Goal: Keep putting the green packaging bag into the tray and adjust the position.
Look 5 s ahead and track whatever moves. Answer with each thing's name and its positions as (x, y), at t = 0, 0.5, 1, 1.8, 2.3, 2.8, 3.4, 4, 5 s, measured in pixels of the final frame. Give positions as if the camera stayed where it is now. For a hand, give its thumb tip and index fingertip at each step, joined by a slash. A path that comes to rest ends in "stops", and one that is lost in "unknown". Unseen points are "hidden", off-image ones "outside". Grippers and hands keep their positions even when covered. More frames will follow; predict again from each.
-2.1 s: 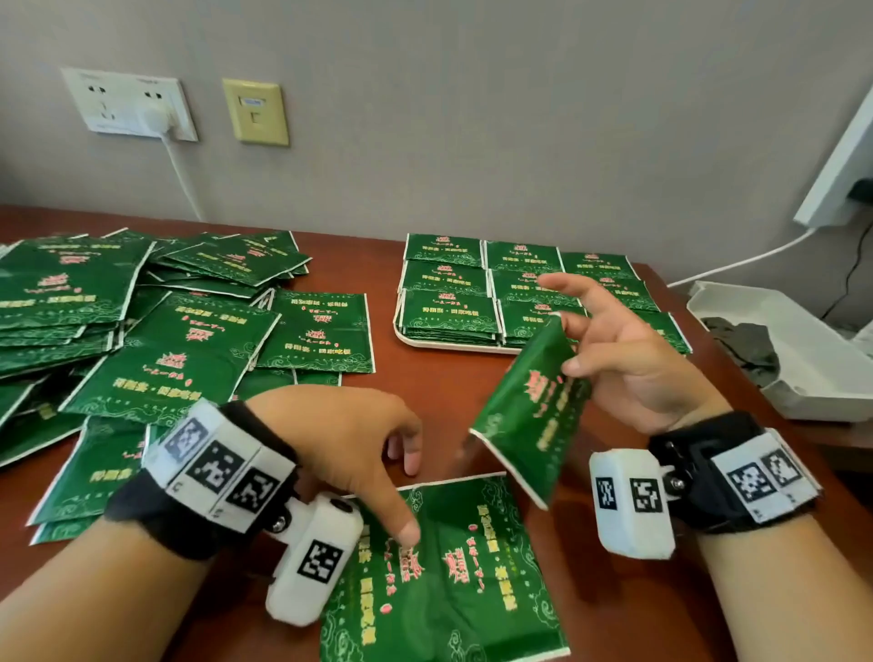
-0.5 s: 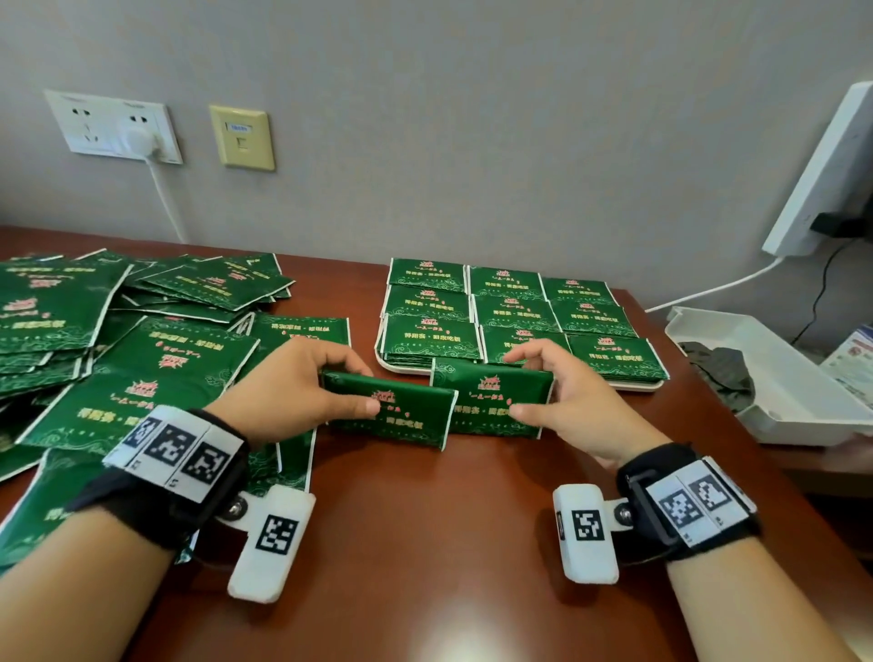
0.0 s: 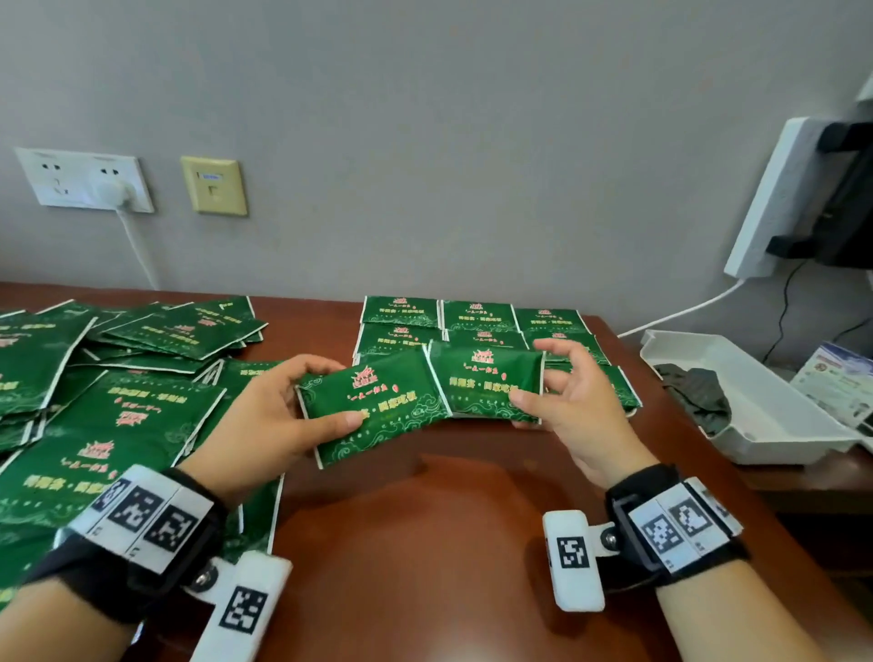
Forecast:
green packaging bag: (487, 382) (579, 309) (570, 341) stops
green packaging bag: (375, 403) (513, 261) (551, 303) (562, 315) (558, 314) stops
green packaging bag: (243, 379) (243, 379) (243, 379) (243, 379) (243, 379) (243, 379) (243, 379) (231, 431) (361, 503)
green packaging bag: (109, 440) (109, 440) (109, 440) (109, 440) (109, 440) (109, 440) (109, 440) (70, 486) (186, 528)
left hand: (361, 424)/(350, 379) (486, 252)/(501, 249) (536, 293)/(537, 283) (560, 318)/(553, 302) (552, 317)/(547, 297) (516, 313)/(512, 311) (223, 424)/(218, 405) (156, 532)/(160, 443) (210, 508)/(234, 402)
right hand: (512, 399)/(531, 350) (602, 313)/(609, 301) (591, 342)/(602, 333) (603, 342)/(597, 334) (604, 337)/(599, 332) (591, 319)/(595, 316) (272, 458)/(290, 433) (220, 524)/(238, 449) (383, 548)/(392, 429)

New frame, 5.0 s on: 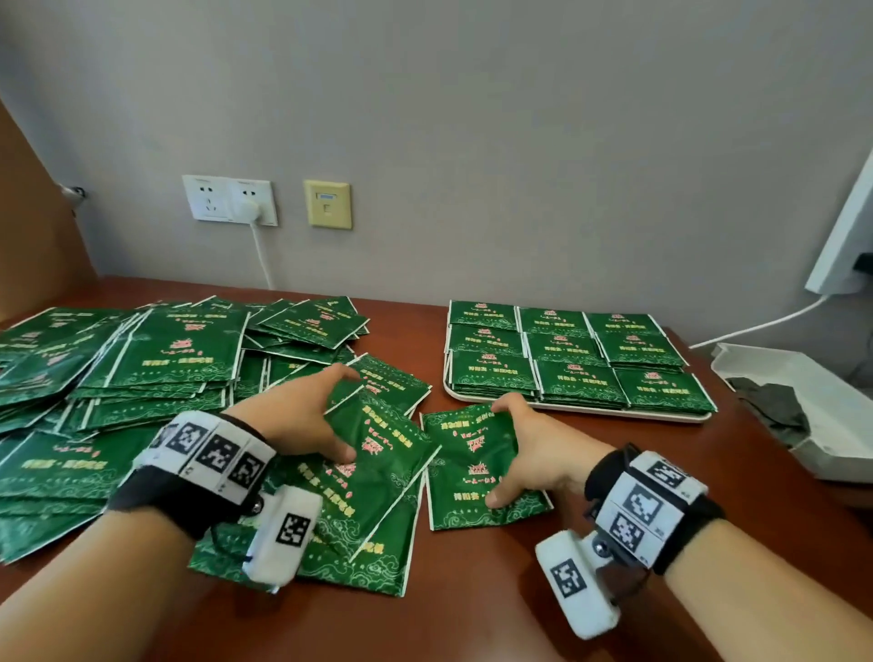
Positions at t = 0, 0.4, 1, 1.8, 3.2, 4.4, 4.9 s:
green packaging bag: (477, 464) (513, 443) (532, 456) (527, 448) (654, 351) (661, 387) (655, 385)
green packaging bag: (362, 464) (383, 432) (387, 431) (416, 435) (546, 322) (561, 348) (568, 350)
left hand: (355, 460)/(364, 381) (356, 423)/(386, 377) (378, 404)/(383, 392) (392, 444)/(401, 402) (529, 314)/(539, 286) (563, 346)/(550, 315) (578, 362)/(564, 333)
right hand: (487, 507)/(488, 413) (544, 429)/(527, 396) (546, 434)/(551, 424) (542, 464)/(543, 424) (666, 355)/(668, 332) (669, 378)/(680, 354) (668, 409)/(669, 365)

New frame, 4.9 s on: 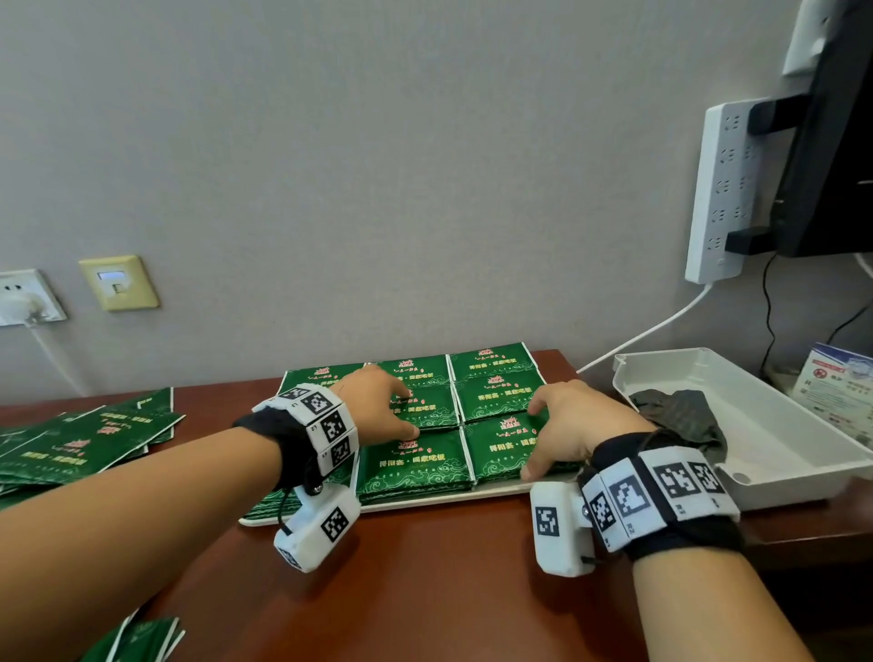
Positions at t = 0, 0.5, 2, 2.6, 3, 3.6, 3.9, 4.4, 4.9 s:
green packaging bag: hidden hidden (82, 584) (84, 621) (67, 624) (90, 609) (61, 576) (40, 628) outside
green packaging bag: hidden hidden outside outside outside outside (180, 617) (229, 612) (237, 583)
left hand: (421, 429)/(411, 390) (417, 412)/(410, 393) (55, 548)/(64, 511) (54, 603)/(79, 543) (37, 590)/(55, 563) (49, 583)/(80, 537) (5, 563)/(29, 509) (23, 606)/(52, 554) outside/(3, 550)
right hand: (520, 479)/(529, 411) (474, 448)/(490, 392) outside outside/(116, 643) outside/(149, 598) (182, 645)/(170, 565) (253, 573)/(223, 538) (261, 595)/(245, 526) (260, 511)/(266, 530)

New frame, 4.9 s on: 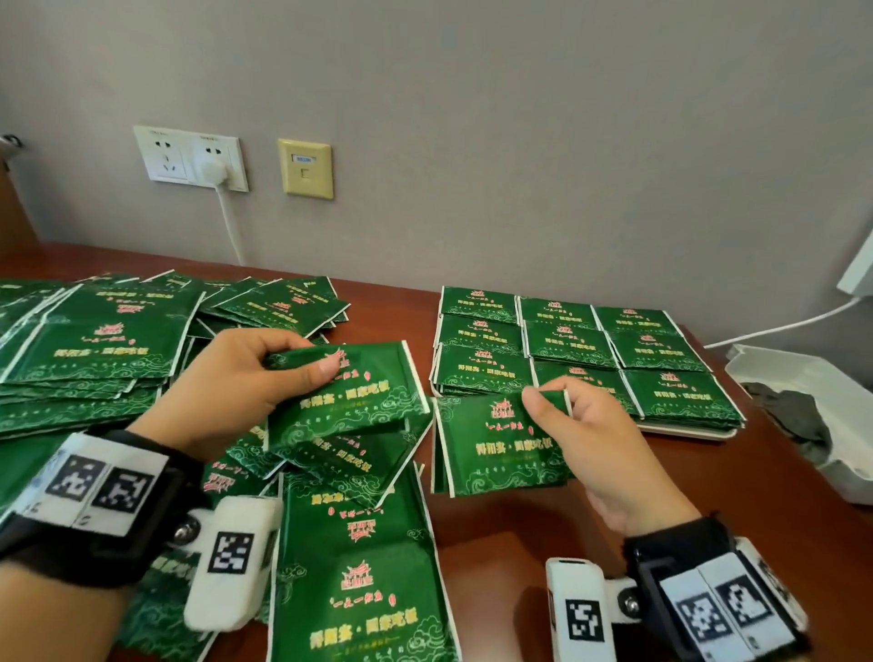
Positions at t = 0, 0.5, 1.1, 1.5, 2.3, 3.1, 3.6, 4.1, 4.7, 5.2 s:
green packaging bag: (348, 393) (355, 421) (379, 395) (431, 289) (484, 299) stops
green packaging bag: (502, 441) (479, 471) (500, 391) (562, 272) (567, 309) stops
green packaging bag: (362, 464) (362, 464) (362, 464) hidden hidden hidden (365, 420) (361, 434) (366, 410) (372, 387)
green packaging bag: (360, 571) (360, 571) (360, 571) (360, 571) (360, 571) (360, 571) (360, 571) (362, 584) (466, 509) (524, 467)
left hand: (338, 368)/(335, 370) (337, 436)/(351, 390) (345, 407)/(359, 385) (401, 297)/(409, 282) (451, 298)/(454, 296) (466, 295)/(454, 285) (364, 431)/(336, 372) (349, 450)/(370, 382) (328, 431)/(358, 384) (355, 378)/(364, 370)
right hand: (523, 392)/(519, 408) (505, 497)/(501, 450) (525, 406)/(528, 383) (582, 286)/(585, 267) (587, 312)/(593, 300) (558, 289)/(567, 284) (442, 443)/(450, 423) (394, 598)/(396, 476) (506, 451)/(496, 411) (576, 390)/(578, 374)

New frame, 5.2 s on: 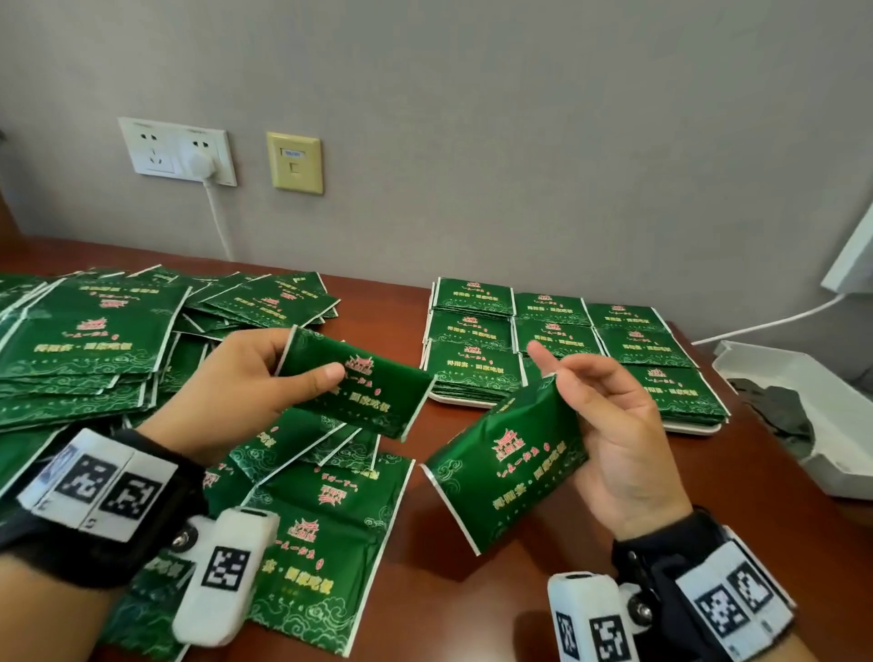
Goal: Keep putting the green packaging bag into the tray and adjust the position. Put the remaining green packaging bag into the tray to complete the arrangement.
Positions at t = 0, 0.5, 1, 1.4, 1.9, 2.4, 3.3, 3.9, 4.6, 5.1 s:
green packaging bag: (357, 382) (378, 412) (386, 396) (453, 307) (474, 322) (479, 326) (479, 325) (481, 326) (482, 325) (475, 328)
green packaging bag: (507, 461) (474, 524) (473, 523) (560, 310) (577, 287) (551, 306) stops
left hand: (340, 373)/(350, 365) (373, 373)/(370, 382) (348, 397)/(373, 390) (422, 300)/(445, 292) (458, 314)/(462, 300) (474, 330)/(454, 310) (476, 336)/(452, 322) (479, 340)/(454, 324) (481, 333)/(457, 319) (494, 317)/(465, 307)
right hand: (559, 384)/(562, 369) (492, 431)/(490, 420) (496, 486)/(498, 478) (581, 320)/(584, 285) (591, 288)/(601, 266) (567, 307)/(575, 289) (600, 318)/(586, 318) (587, 325)/(578, 319) (581, 402)/(567, 368) (562, 395)/(560, 365)

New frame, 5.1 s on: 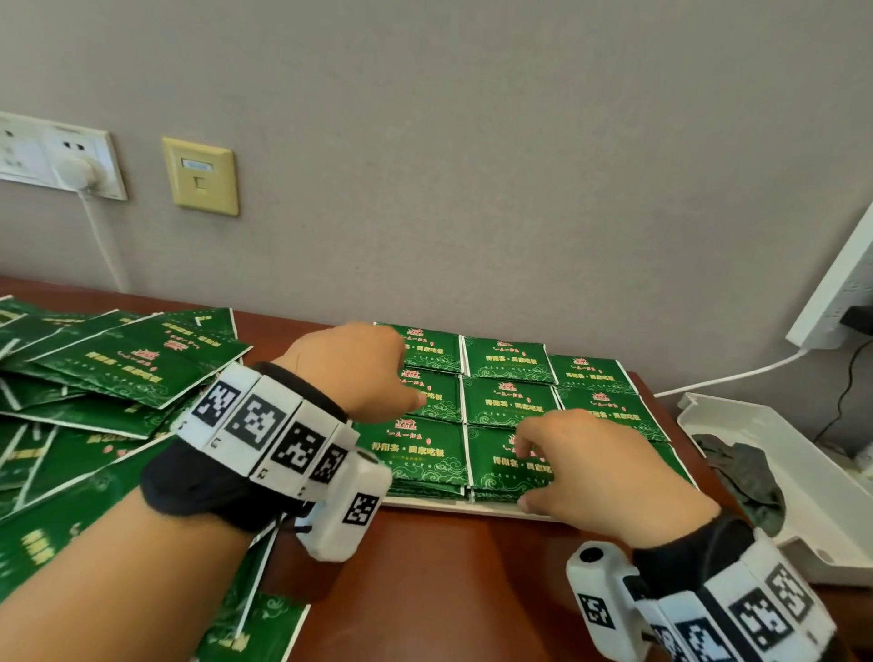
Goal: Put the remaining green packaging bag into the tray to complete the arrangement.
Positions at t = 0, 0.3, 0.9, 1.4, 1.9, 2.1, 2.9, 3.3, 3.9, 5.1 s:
green packaging bag: hidden hidden (163, 527) (178, 533) (131, 625) (145, 642) (203, 599) (238, 590) (214, 641) (584, 334)
green packaging bag: outside outside outside outside outside outside outside outside outside (703, 395)
left hand: (431, 392)/(397, 372) (473, 411)/(430, 399) (79, 627)/(102, 458) (145, 490)/(167, 451) (120, 546)/(193, 466) (127, 574)/(176, 568) outside/(135, 625) (184, 567)/(159, 575) outside/(260, 508) (566, 314)/(573, 312)
right hand: (514, 494)/(512, 451) (395, 589)/(417, 545) outside/(276, 565) outside/(310, 566) (409, 635)/(415, 522) outside/(394, 562) (480, 503)/(464, 542) outside/(429, 550) (418, 609)/(400, 578) (664, 402)/(673, 384)

